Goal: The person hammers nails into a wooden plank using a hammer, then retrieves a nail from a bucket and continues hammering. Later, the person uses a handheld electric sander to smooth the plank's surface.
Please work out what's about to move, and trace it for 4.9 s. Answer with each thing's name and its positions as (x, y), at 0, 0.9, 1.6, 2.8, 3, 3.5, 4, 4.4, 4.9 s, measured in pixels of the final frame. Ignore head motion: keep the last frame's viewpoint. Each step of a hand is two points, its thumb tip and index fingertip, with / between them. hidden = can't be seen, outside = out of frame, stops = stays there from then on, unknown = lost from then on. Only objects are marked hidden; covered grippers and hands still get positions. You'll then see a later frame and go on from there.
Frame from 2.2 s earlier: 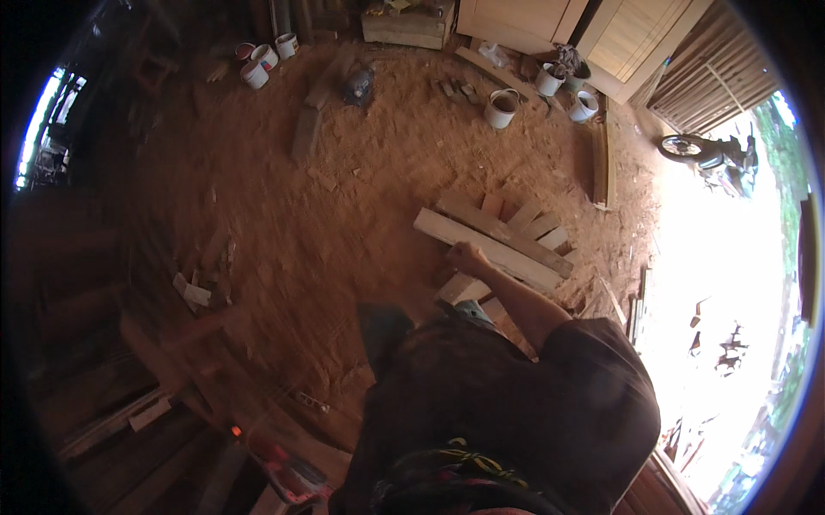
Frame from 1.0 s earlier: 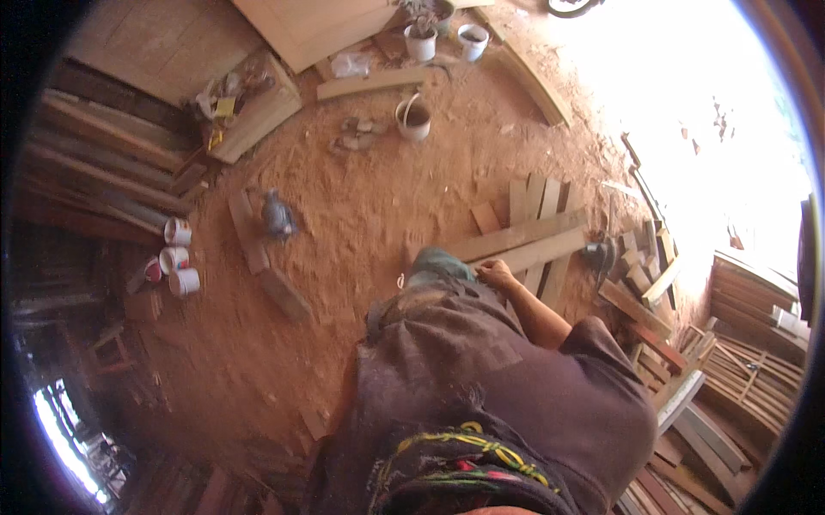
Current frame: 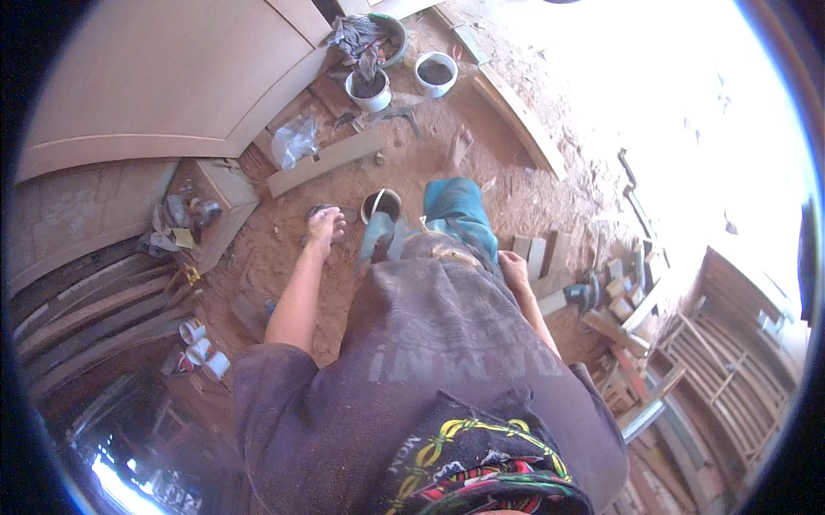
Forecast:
black-and-white striped cloth: (357, 41) (357, 41) (368, 65) (339, 95) (298, 157) (353, 149) stops
left hand: (336, 209)/(337, 209) (415, 144)/(401, 150) (436, 133)/(426, 135) (441, 138)/(429, 141) (438, 130)/(425, 133) (434, 124)/(424, 126) stops
right hand: (497, 250)/(497, 250) (513, 102)/(514, 110) (375, 62)/(368, 56) (332, 61)/(327, 61) (315, 84)/(312, 92) (403, 53)/(407, 48) (371, 52)/(360, 52) (387, 64)/(385, 61) (377, 72)/(376, 70)

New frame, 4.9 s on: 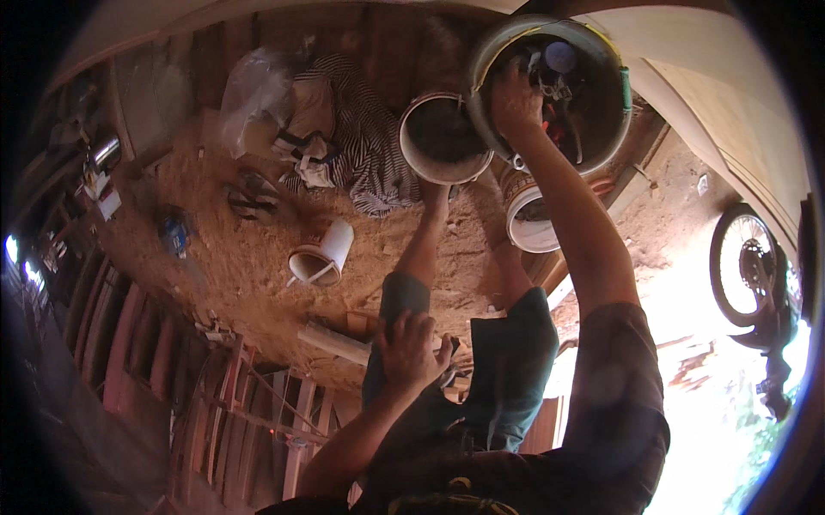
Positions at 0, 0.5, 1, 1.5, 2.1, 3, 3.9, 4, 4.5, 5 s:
small dark pliers: hidden hidden (558, 108) (564, 340) (517, 411) (308, 440) (246, 446) (249, 436) (264, 441) (309, 448)
left hand: (445, 337)/(431, 324) (452, 334)/(438, 323) (461, 333)/(445, 321) (479, 336)/(464, 319) (502, 420)/(509, 403) (306, 440)/(306, 429) (254, 446)/(250, 443) (256, 437)/(255, 435) (271, 443)/(271, 440) (318, 450)/(318, 446)
right hand: (500, 93)/(503, 82) (510, 99)/(506, 89) (558, 92)/(550, 87) (576, 331)/(573, 318) (517, 419)/(517, 415) (305, 449)/(312, 438) (247, 449)/(254, 445) (251, 440)/(255, 435) (265, 443)/(267, 438) (312, 453)/(313, 449)

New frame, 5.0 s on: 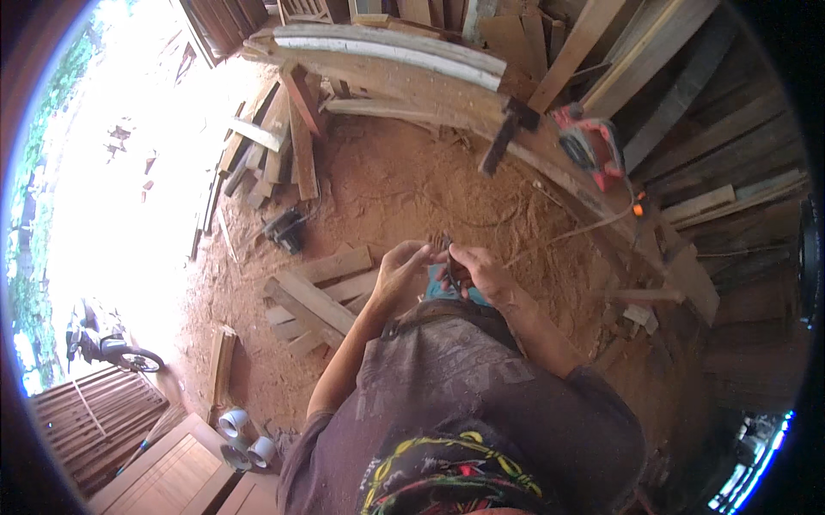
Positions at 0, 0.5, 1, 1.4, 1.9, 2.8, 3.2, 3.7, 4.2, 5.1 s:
small dark pliers: (451, 268) (455, 128) (412, 75) (411, 65) (410, 66) (406, 59) (410, 55) (383, 67) (403, 60) (411, 52)
long white-painted wooden plank: (393, 48) (393, 48) (393, 48) (384, 55) (386, 55) (392, 57) (390, 58) (390, 58) stops
left hand: (429, 247)/(431, 247) (402, 99)/(395, 82) (390, 62)/(398, 41) (370, 60)/(371, 40) (370, 60)/(370, 41) (366, 56)/(367, 41) (379, 61)/(378, 48) (387, 65)/(383, 51) (387, 64)/(386, 51) (381, 70)/(382, 53)
right hand: (457, 241)/(441, 260) (463, 109)/(445, 126) (429, 61)/(412, 74) (425, 57)/(405, 67) (424, 59)/(404, 69) (420, 53)/(402, 59) (415, 52)/(402, 58) (382, 61)/(376, 74) (418, 51)/(397, 61) (416, 49)/(408, 57)

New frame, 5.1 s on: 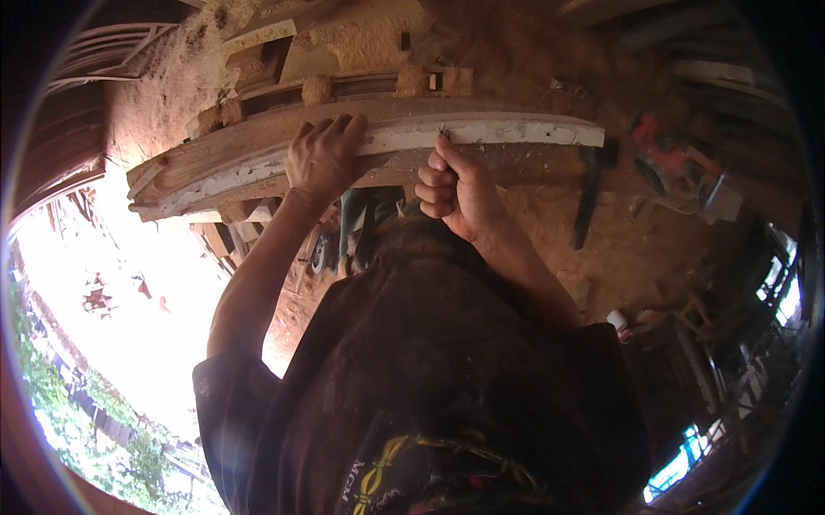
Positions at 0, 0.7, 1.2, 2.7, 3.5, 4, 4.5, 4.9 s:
small dark pliers: (442, 148) (438, 165) (451, 145) (438, 166) (450, 132) (495, 96) (479, 122) (457, 200)
long white-painted wooden plank: (379, 138) (374, 136) (374, 133) (371, 125) (367, 122) (361, 127) (385, 123) (385, 123)
left hand: (385, 159)/(360, 124) (382, 159)/(361, 124) (393, 154)/(369, 117) (387, 145)/(366, 109) (395, 144)/(370, 98) (393, 143)/(370, 104) (410, 165)/(389, 96) (458, 221)/(464, 191)
right hand: (446, 134)/(447, 168) (448, 132)/(418, 161) (430, 144)/(429, 162) (450, 126)/(423, 156) (436, 125)/(428, 141) (481, 86)/(488, 43) (474, 120)/(447, 120) (467, 215)/(470, 183)

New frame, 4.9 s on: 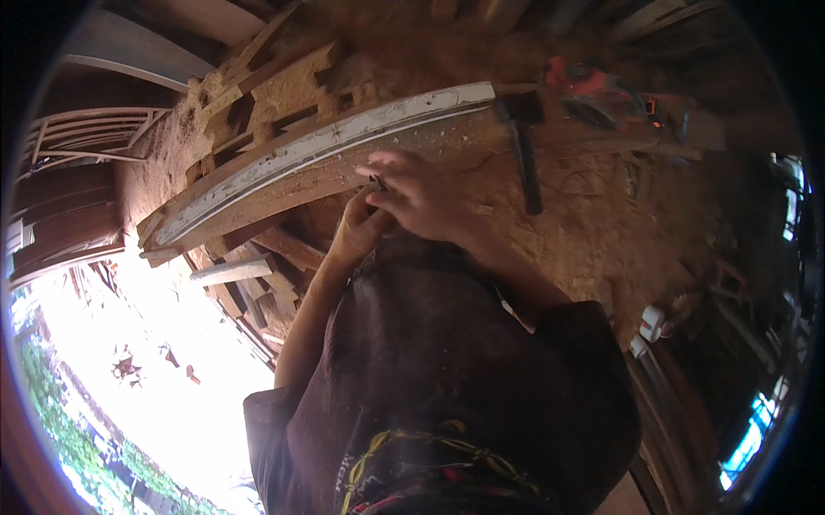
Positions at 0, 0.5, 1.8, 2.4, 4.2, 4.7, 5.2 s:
small dark pliers: (376, 187) (209, 233) (204, 183) (199, 182) (209, 185) (177, 217) (168, 237)
axe-like hammer with a broad steel head: (523, 136) (524, 122) (303, 186) (321, 179) (483, 147) (258, 196) (208, 222)
long white-painted wooden plank: (322, 143) (322, 143) (308, 155) (321, 146) (309, 151) (308, 150) (283, 153)
left hand: (391, 210)/(392, 184) (221, 223)/(238, 211) (216, 182)/(211, 191) (213, 176)/(207, 180) (225, 175)/(212, 169) (182, 210)/(170, 210) (170, 223)/(181, 226)
right hand: (379, 191)/(375, 163) (511, 149)/(536, 125) (306, 185)/(326, 172) (322, 183)/(343, 169) (469, 127)/(475, 132) (246, 189)/(258, 172) (201, 215)/(214, 203)

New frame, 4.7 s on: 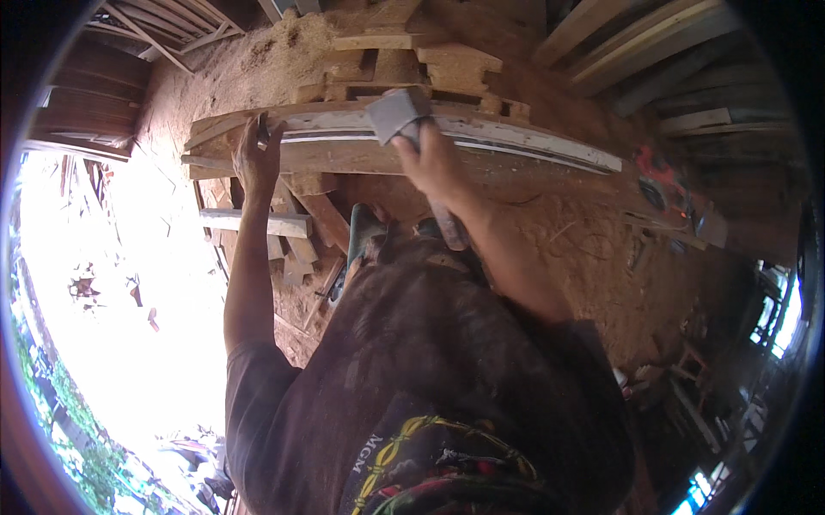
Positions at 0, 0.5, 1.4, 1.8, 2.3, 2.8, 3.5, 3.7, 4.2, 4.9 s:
small dark pliers: (263, 131) (236, 151) (231, 159) (416, 128) hidden hidden (445, 118) (443, 118) (267, 185) (281, 182)
axe-like hammer with a broad steel head: (416, 149) (342, 149) (493, 164) (570, 248) (545, 275) (606, 248) (600, 173) (524, 152) (491, 147) (485, 141)
long white-painted wooden plank: (432, 130) (396, 122) (419, 130) (442, 128) (448, 106) (473, 149) (477, 145) (477, 148) (437, 147) (423, 141)
left hand: (276, 127)/(256, 122) (250, 135)/(258, 146) (248, 144)/(250, 144) (436, 133)/(429, 108) (435, 85)/(412, 71) (456, 115)/(438, 100) (459, 114)/(446, 111) (463, 121)/(450, 116) (280, 169)/(279, 176) (300, 166)/(292, 177)
right hand: (396, 137)/(410, 127) (319, 140)/(336, 134) (475, 141)/(491, 143) (575, 231)/(571, 234) (547, 267)/(546, 272) (612, 239)/(605, 242) (603, 157)/(600, 165) (519, 135)/(520, 142) (482, 132)/(489, 138) (468, 124)/(476, 131)

